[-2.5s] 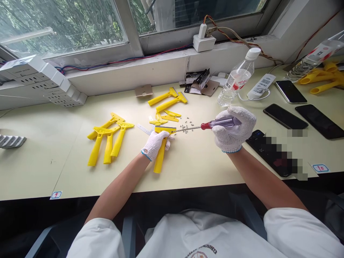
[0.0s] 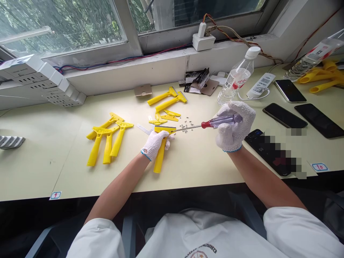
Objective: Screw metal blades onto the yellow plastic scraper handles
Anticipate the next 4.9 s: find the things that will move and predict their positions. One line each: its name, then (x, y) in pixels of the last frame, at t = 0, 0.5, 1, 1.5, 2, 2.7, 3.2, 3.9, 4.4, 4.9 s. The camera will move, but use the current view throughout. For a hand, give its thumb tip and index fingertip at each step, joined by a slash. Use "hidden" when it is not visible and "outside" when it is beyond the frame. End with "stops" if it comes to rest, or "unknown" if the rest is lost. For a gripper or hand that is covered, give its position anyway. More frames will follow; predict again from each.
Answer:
right hand: (218, 130)/(232, 105) (216, 130)/(231, 104) (211, 129)/(231, 105) (211, 125)/(233, 98) (214, 127)/(231, 100) (210, 125)/(230, 101) (214, 125)/(231, 103) (211, 126)/(230, 104) (215, 129)/(227, 107) (213, 127)/(225, 105)

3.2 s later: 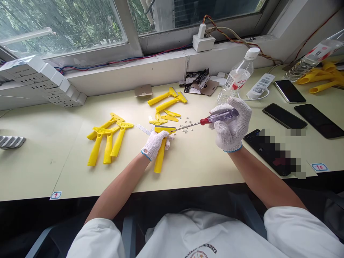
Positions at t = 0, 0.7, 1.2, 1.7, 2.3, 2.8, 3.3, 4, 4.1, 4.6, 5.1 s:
left hand: (170, 134)/(170, 132) (170, 134)/(170, 132) (171, 134)/(170, 132) (171, 134)/(170, 132) (171, 134)/(170, 132) (170, 134)/(171, 132) (170, 134)/(171, 132) (169, 135)/(170, 134) (170, 134)/(170, 134) (172, 137)/(171, 141) (172, 136)/(171, 140)
right hand: (214, 125)/(230, 103) (211, 126)/(230, 104) (215, 129)/(227, 107) (213, 127)/(225, 106) (209, 127)/(225, 109) (214, 125)/(224, 108) (215, 121)/(222, 107) (211, 122)/(216, 112) (210, 122)/(216, 112) (226, 127)/(224, 123) (233, 113)/(231, 126)

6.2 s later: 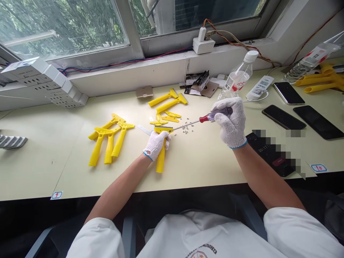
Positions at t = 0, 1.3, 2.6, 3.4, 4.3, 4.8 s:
yellow plastic scraper with metal blade: (162, 147) (162, 146) (168, 144) (169, 146) (171, 144) (173, 142)
left hand: (170, 134)/(168, 135) (170, 134)/(167, 134) (165, 124)/(179, 125) (162, 123)/(179, 127) (175, 134)/(173, 123) (179, 136)/(178, 129)
right hand: (215, 114)/(218, 109) (210, 113)/(215, 109) (201, 113)/(202, 113) (200, 120)/(204, 117) (183, 136)/(183, 131) (184, 133)/(185, 128)

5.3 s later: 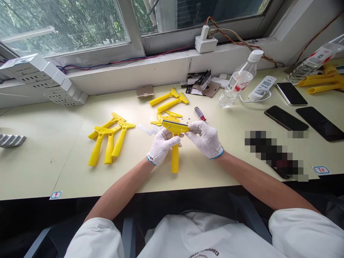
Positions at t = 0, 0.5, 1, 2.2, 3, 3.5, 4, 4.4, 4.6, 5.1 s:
yellow plastic scraper with metal blade: (175, 143) (171, 144) (173, 148) (173, 146) (173, 147) (173, 142) (168, 141) (170, 142) stops
left hand: (181, 138)/(180, 129) (180, 138)/(179, 137) (183, 146)/(184, 145) (178, 147)/(177, 127) (177, 148)/(177, 129) (176, 145)/(175, 139) (174, 131)/(176, 128) (174, 133)/(177, 130) (172, 132)/(175, 130) (179, 139)/(177, 132)
right hand: (187, 133)/(189, 128) (187, 133)/(187, 130) (187, 137)/(188, 140) (187, 138)/(190, 141) (186, 139)/(189, 142) (187, 134)/(191, 139) (192, 131)/(190, 131) (188, 134)/(189, 134) stops

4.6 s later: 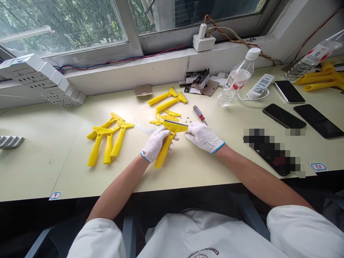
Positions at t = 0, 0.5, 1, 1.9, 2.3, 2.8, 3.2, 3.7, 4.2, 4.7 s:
yellow plastic scraper with metal blade: (169, 140) (170, 143) (170, 149) (170, 150) (170, 150) (169, 150) (169, 150) (170, 151) (170, 152) (168, 150)
left hand: (171, 131)/(174, 130) (177, 138)/(175, 131) (180, 142)/(180, 140) (180, 147)/(180, 143) (180, 147)/(180, 143) (181, 145)/(179, 142) (180, 146)/(179, 142) (181, 148)/(182, 143) (182, 150)/(184, 146) (181, 145)/(181, 141)
right hand: (187, 134)/(187, 134) (188, 134)/(189, 134) (186, 132)/(186, 134) (182, 139)/(182, 138) (182, 140)/(183, 137) (181, 140)/(182, 141) (181, 140)/(182, 142) (181, 144)/(182, 136) (183, 148)/(184, 142) (182, 145)/(179, 140)

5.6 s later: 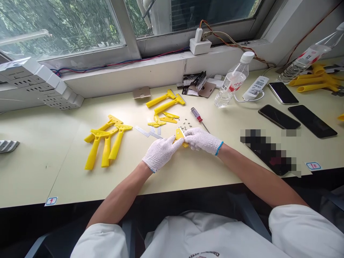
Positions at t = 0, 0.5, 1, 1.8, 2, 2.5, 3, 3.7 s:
yellow plastic scraper with metal blade: (174, 143) (175, 143) (174, 140) (171, 140) (171, 140) (171, 141) (172, 141) (168, 138)
left hand: (171, 146)/(183, 140) (171, 144)/(183, 139) (170, 142)/(181, 139) (174, 135)/(170, 125) (174, 136)/(171, 125) (175, 137)/(172, 126) (176, 137)/(172, 127) (171, 133)/(165, 123)
right hand: (184, 141)/(186, 143) (183, 141)/(187, 141) (182, 134)/(182, 136) (185, 130)/(183, 127) (187, 129)/(184, 128) (187, 129)/(187, 130) (186, 130)/(189, 129) (182, 134)/(182, 129)

